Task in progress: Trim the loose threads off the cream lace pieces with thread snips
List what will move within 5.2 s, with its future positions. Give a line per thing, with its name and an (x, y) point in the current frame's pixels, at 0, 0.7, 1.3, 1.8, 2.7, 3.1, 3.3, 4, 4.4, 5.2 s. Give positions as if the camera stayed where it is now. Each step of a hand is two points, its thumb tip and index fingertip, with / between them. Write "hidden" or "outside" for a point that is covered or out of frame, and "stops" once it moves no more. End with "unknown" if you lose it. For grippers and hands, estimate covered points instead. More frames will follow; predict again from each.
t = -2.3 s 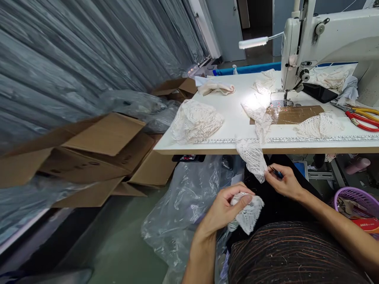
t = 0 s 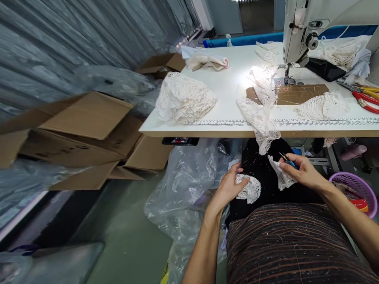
blue thread snips: (289, 162) (270, 172) (272, 179) (276, 179) (281, 175) (283, 174) (280, 177) (279, 173) (285, 166) (267, 208)
cream lace piece: (282, 174) (265, 187) (265, 188) (261, 187) (258, 184) (258, 184) (257, 183) (254, 186) stops
cream lace piece: (261, 122) (261, 122) (261, 122) (261, 122) (261, 122) (261, 122) (261, 122) (261, 122) (261, 122) (249, 159)
left hand: (248, 178)/(242, 164) (262, 184)/(259, 184) (261, 182)/(260, 184) (259, 185)/(253, 183) (254, 178)/(245, 170) (252, 178)/(246, 168) (252, 179)/(246, 169) (254, 163)/(252, 158) (263, 158)/(264, 164) (248, 162)/(251, 172)
right hand: (276, 164)/(281, 169) (257, 178)/(259, 179) (261, 183)/(265, 182) (260, 183)/(264, 186) (264, 178)/(269, 181) (267, 178)/(265, 171) (267, 179)/(264, 179) (268, 171)/(269, 172) (271, 162)/(271, 166) (260, 211)/(264, 214)

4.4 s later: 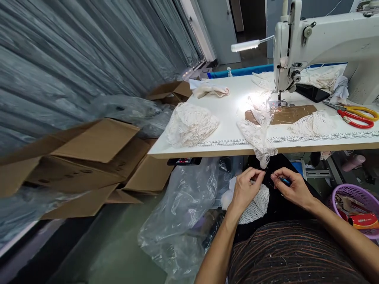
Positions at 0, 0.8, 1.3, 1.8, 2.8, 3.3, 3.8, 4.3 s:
blue thread snips: (284, 181) (268, 225) (283, 191) (281, 199) hidden hidden hidden hidden
cream lace piece: (258, 140) (249, 177) (259, 209) (263, 207) (259, 209) (256, 201) (253, 200) (253, 200)
left hand: (263, 173)/(264, 180) (248, 179)/(252, 189) (267, 200)/(267, 197) (266, 196)/(268, 187) (261, 197)/(262, 199) (263, 195)/(263, 199) (264, 169)/(263, 169) (266, 171)/(267, 164)
right hand: (271, 178)/(271, 182) (261, 229)/(265, 231) (269, 198)/(273, 197) (269, 200)/(269, 206) (258, 190)/(268, 203) (260, 189)/(266, 201) (268, 164)/(267, 160) (267, 179)/(272, 184)

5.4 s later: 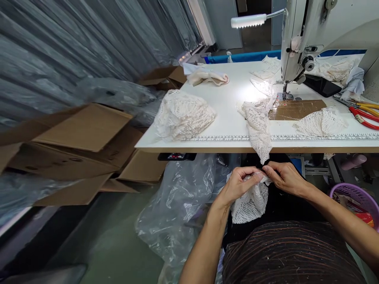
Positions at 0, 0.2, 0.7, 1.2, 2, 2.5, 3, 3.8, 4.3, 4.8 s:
blue thread snips: hidden (273, 174) (297, 161) (277, 182) (277, 192) (279, 189) (282, 185) (367, 134) outside outside
cream lace piece: (261, 178) (260, 180) (285, 175) (268, 198) (263, 204) (262, 198) (264, 198) (292, 190) (292, 186) (292, 183)
left hand: (265, 175)/(263, 181) (265, 175)/(266, 177) (256, 184)/(253, 173) (265, 196)/(263, 199) (266, 193)/(260, 192) (264, 191)/(253, 181) (266, 193)/(263, 180) (283, 178)/(286, 182) unknown
right hand: (262, 168)/(269, 178) (261, 178)/(265, 179) (284, 165)/(288, 168) (262, 188)/(264, 190) (264, 198)/(265, 196) (262, 192)/(268, 194) (263, 191)/(271, 191) (358, 134)/(354, 132) (328, 114)/(327, 117) (334, 114)/(328, 117)

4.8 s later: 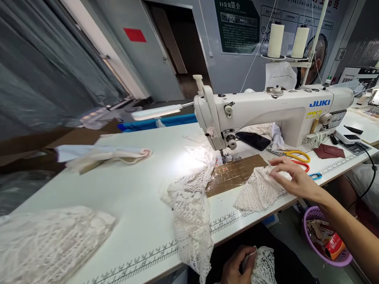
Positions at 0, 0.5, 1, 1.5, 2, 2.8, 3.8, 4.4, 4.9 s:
cream lace piece: (263, 265) (268, 277) outside outside outside outside outside stops
cream lace piece: (261, 189) (263, 185) (273, 142) outside outside outside outside outside outside
cream lace piece: hidden hidden (255, 180) (255, 180) (255, 180) (255, 180) (256, 167) outside outside
left hand: (254, 250)/(257, 253) (265, 265)/(268, 261) (266, 274)/(256, 257) outside outside/(236, 273) outside outside/(240, 279) (235, 281)/(229, 271) outside
right hand: (271, 173)/(268, 175) (267, 167)/(264, 168) (277, 120)/(261, 114) outside outside (261, 281)/(247, 255) (261, 155)/(261, 155) outside outside

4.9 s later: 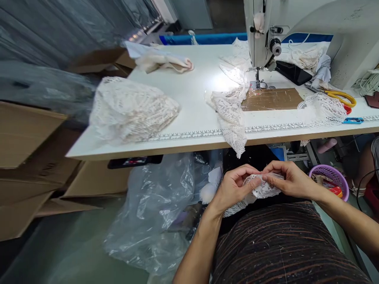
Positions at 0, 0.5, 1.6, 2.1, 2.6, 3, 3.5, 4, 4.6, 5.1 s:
cream lace piece: (255, 188) (253, 193) (257, 191) (255, 187) (254, 181) (257, 180) (265, 150) (292, 104) (286, 99) (281, 100)
cream lace piece: (266, 186) (266, 187) (267, 187) (267, 186) (266, 181) (266, 178) (308, 161) (325, 172) (333, 155) (309, 170)
left hand: (263, 180)/(262, 177) (262, 182)/(255, 181) (260, 179)/(258, 177) (258, 182)/(251, 176) (260, 182)/(258, 162) (263, 171)/(262, 171) (293, 110)/(274, 113) (300, 89)/(303, 77) (302, 108)/(301, 110) (269, 180)/(273, 178)
right hand: (260, 179)/(260, 182) (260, 182)/(264, 184) (259, 176)/(264, 178) (259, 182)/(263, 181) (263, 177)/(265, 176) (266, 169)/(269, 169) (348, 152)/(330, 149) (352, 148)/(334, 150) (370, 130)/(351, 136) (322, 154)/(319, 150)

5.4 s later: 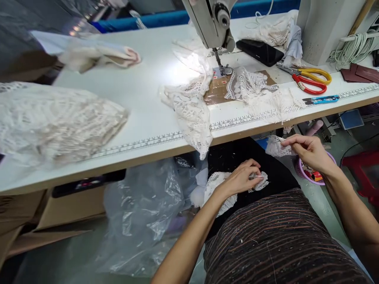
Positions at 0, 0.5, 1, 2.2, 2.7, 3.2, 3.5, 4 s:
cream lace piece: (260, 181) (243, 188) (240, 184) (238, 192) (236, 196) (236, 188) (239, 187) (239, 184)
cream lace piece: (280, 147) (248, 177) (243, 182) (241, 191) (238, 195) (237, 186) (241, 185) (241, 183)
left hand: (263, 178)/(261, 178) (243, 171)/(246, 177) (238, 181)/(236, 165) (234, 188)/(232, 188) (227, 192)/(224, 191) (229, 186)/(214, 177) (229, 184)/(216, 174) (227, 182)/(218, 172)
right hand: (290, 144)/(279, 146) (248, 162)/(240, 172) (239, 176)/(239, 176) (238, 187)/(242, 189) (230, 194)/(243, 190) (237, 184)/(239, 175) (243, 186)/(240, 175) (245, 182)/(242, 170)

